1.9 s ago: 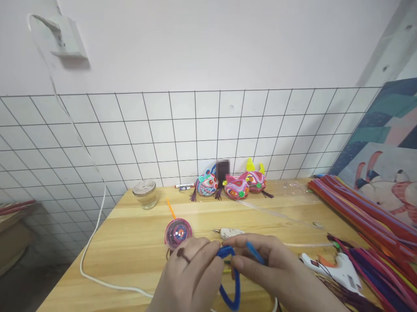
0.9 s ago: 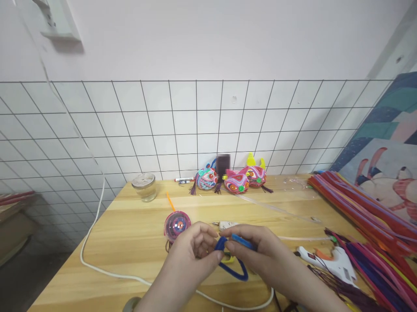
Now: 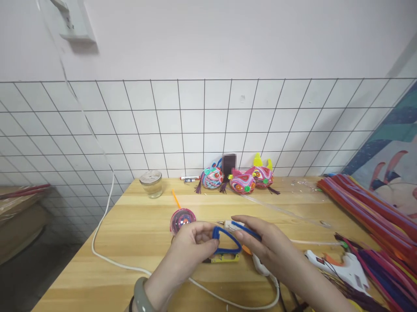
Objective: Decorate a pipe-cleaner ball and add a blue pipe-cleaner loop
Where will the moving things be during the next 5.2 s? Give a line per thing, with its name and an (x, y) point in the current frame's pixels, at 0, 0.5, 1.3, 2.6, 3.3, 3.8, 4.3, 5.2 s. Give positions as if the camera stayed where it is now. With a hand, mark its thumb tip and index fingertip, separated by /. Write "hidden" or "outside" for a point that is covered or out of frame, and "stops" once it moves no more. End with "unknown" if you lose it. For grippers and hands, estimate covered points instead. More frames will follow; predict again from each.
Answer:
small blue pipe-cleaner loop: (226, 241) (224, 247) (232, 246) (225, 225) (223, 228) (224, 229) (209, 216) (167, 196)
long blue pipe cleaner: (253, 233) (236, 227) (270, 261) (272, 278) (268, 275) (269, 277) (321, 241) (299, 268)
left hand: (224, 242)/(225, 232) (224, 240)/(230, 243) (215, 238)/(225, 220) (226, 235)/(226, 238) (223, 233)/(219, 238) (226, 236)/(222, 241) (209, 222)/(207, 226) (167, 201)/(169, 201)
right hand: (233, 231)/(228, 221) (237, 229)/(235, 237) (233, 227)/(238, 243) (229, 234)/(231, 242) (230, 233)/(235, 249) (227, 236)/(230, 251) (274, 210)/(274, 219) (239, 228)/(234, 222)

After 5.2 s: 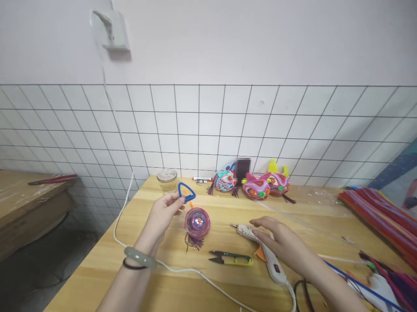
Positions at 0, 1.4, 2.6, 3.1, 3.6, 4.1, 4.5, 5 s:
small blue pipe-cleaner loop: (186, 193) (196, 207) (195, 208) (196, 207) (194, 209) stops
left hand: (187, 198)/(188, 198) (196, 212)/(196, 214) (196, 212)/(193, 218) stops
right hand: (256, 231)/(249, 226) (200, 238)/(203, 208) (198, 239)/(196, 216) (199, 238)/(197, 215) (200, 238)/(199, 211) (200, 240)/(197, 211) (200, 238)/(204, 206) (200, 239)/(207, 207)

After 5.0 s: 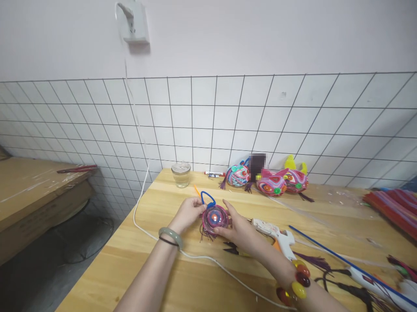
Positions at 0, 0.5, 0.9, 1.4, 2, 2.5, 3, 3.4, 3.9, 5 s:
small blue pipe-cleaner loop: (208, 200) (213, 191) (217, 192) (225, 189) (232, 194) (233, 193) (236, 198) (237, 197) (235, 199) (233, 199)
clear ball with coiled pipe cleaners: (215, 218) (228, 203) (239, 207) (244, 206) (245, 215) (244, 215) (242, 224) stops
left hand: (211, 205)/(209, 208) (214, 195)/(216, 193) (219, 198)/(222, 194) (228, 196)/(230, 195) (234, 199)/(238, 197) (237, 199)/(240, 197) (237, 206)/(238, 208) (237, 205)/(241, 207) (237, 206)/(242, 205) (235, 207)/(238, 207)
right hand: (216, 229)/(222, 199) (230, 218)/(241, 186) (240, 225)/(257, 193) (246, 226)/(263, 187) (249, 233)/(257, 192) (249, 235)/(253, 194) (247, 244)/(239, 205) (246, 244)/(241, 204) stops

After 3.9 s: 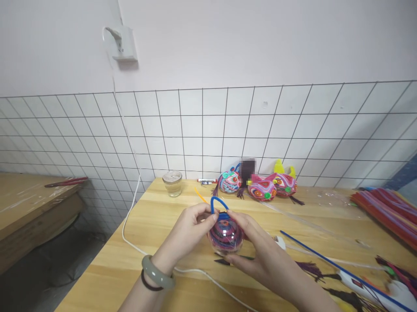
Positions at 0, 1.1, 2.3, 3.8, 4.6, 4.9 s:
left hand: (220, 216)/(226, 214) (219, 217)/(223, 216) (220, 218)/(222, 220) (218, 222)/(219, 224) (217, 221)/(219, 222) (219, 216)/(221, 216)
right hand: (231, 253)/(226, 214) (231, 252)/(228, 212) (235, 255)/(232, 209) (234, 255)/(223, 217) (231, 258)/(229, 215) (236, 242)/(229, 211)

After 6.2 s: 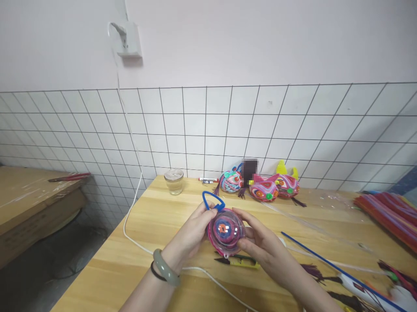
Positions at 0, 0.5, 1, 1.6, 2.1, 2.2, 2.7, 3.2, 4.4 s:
small blue pipe-cleaner loop: (213, 202) (215, 201) (222, 208) stops
clear ball with coiled pipe cleaners: (226, 231) (226, 231) (229, 240) (229, 240) (227, 240) (227, 239) (227, 237) stops
left hand: (220, 209)/(224, 207) (220, 209)/(221, 208) (226, 219)/(228, 213) (225, 220)/(229, 216) (227, 220)/(231, 215) (227, 219)/(231, 215) (226, 216)/(231, 214) stops
right hand: (238, 239)/(231, 211) (235, 247)/(234, 207) (237, 264)/(234, 210) (236, 266)/(233, 211) (235, 265)/(234, 210) (235, 264)/(231, 212) (235, 258)/(230, 213) stops

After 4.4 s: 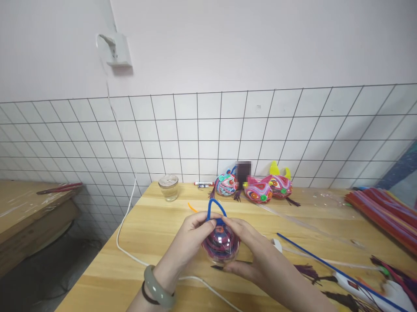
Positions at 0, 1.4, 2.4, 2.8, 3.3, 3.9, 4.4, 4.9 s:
small blue pipe-cleaner loop: (216, 211) (213, 208) (192, 199) (190, 200) (196, 201) (218, 210) stops
clear ball with coiled pipe cleaners: (220, 242) (219, 234) (208, 219) (207, 218) (212, 222) (225, 240) stops
left hand: (220, 221)/(225, 217) (215, 217)/(222, 214) (198, 207)/(202, 205) (197, 208)/(200, 208) (202, 209)/(206, 210) (222, 220)/(228, 216) stops
right hand: (227, 265)/(220, 220) (227, 250)/(229, 211) (227, 243)/(230, 213) (228, 245)/(229, 214) (227, 244)/(228, 213) (227, 264)/(225, 213) (225, 270)/(222, 221) (227, 270)/(225, 217)

